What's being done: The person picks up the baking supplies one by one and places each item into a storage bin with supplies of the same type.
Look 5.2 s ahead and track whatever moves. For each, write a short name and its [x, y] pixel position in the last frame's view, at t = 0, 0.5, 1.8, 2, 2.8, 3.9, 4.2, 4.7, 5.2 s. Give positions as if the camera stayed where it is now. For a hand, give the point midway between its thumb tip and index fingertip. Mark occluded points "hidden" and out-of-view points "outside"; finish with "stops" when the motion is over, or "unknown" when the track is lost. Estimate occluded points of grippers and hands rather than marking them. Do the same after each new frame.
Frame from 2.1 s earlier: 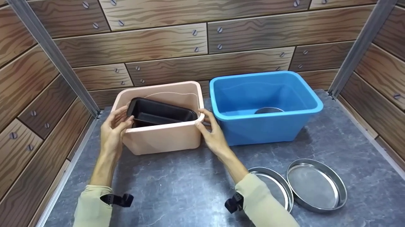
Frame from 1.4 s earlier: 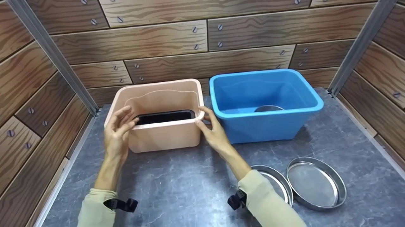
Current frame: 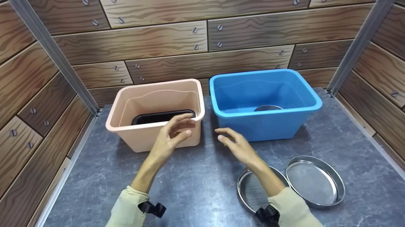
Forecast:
left hand: [198, 126] [215, 129] [226, 117] [224, 117] [232, 116] [230, 112] stops
right hand: [222, 135] [236, 134] [285, 140] [294, 141] [321, 154] [335, 165] [331, 169] [330, 175] [330, 174]

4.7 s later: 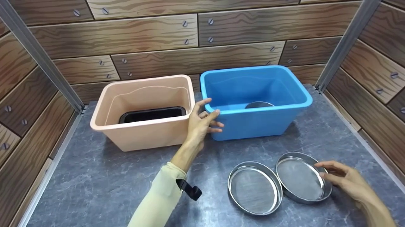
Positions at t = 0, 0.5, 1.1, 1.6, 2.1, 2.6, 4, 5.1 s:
round metal sieve: [304, 177] [304, 175] [310, 166] [310, 160] [312, 158] [313, 157] [313, 147] [314, 133]
right hand: [318, 170] [319, 169] [326, 162] [328, 161] [331, 160] [333, 161] [336, 153] [338, 142]

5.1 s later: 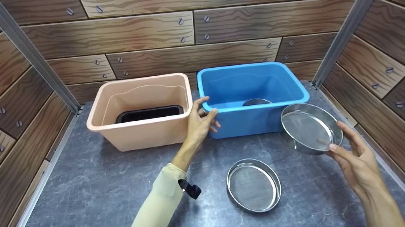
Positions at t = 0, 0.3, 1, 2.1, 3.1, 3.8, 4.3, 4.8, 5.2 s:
round metal sieve: [311, 129] [312, 126] [311, 120] [296, 97] [286, 80] [277, 76] [274, 79] [256, 99] [256, 99]
right hand: [335, 137] [335, 134] [335, 129] [320, 106] [309, 87] [299, 79] [295, 81] [291, 87] [293, 86]

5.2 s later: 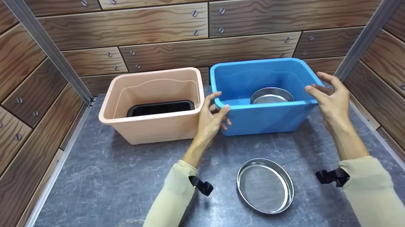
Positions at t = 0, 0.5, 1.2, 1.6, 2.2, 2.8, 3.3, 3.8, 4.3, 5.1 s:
right hand: [313, 85] [317, 84] [329, 94] [329, 106] [318, 121] [286, 145] [276, 163] [274, 167] [274, 170] [273, 165]

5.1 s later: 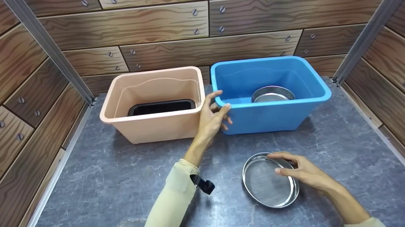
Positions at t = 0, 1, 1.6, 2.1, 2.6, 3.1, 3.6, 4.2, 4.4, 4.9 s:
round metal sieve: [271, 180] [267, 169] [266, 164] [267, 160] [268, 159] [269, 157] [269, 156] [271, 149] [273, 146] [283, 134]
right hand: [275, 164] [280, 157] [282, 156] [285, 154] [287, 154] [290, 152] [289, 150] [295, 146] [298, 143] [309, 133]

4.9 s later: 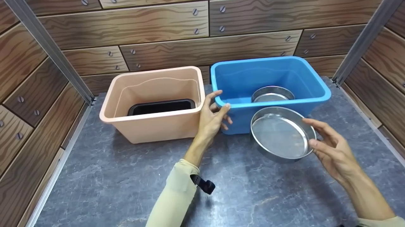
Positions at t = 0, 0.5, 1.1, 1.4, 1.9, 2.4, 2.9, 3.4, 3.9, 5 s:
round metal sieve: [283, 134] [289, 126] [292, 120] [296, 112] [302, 104] [303, 99] [301, 97] [297, 88] [293, 89] [273, 95]
right hand: [309, 133] [318, 125] [323, 119] [327, 114] [335, 108] [335, 105] [330, 106] [325, 99] [321, 100] [319, 98]

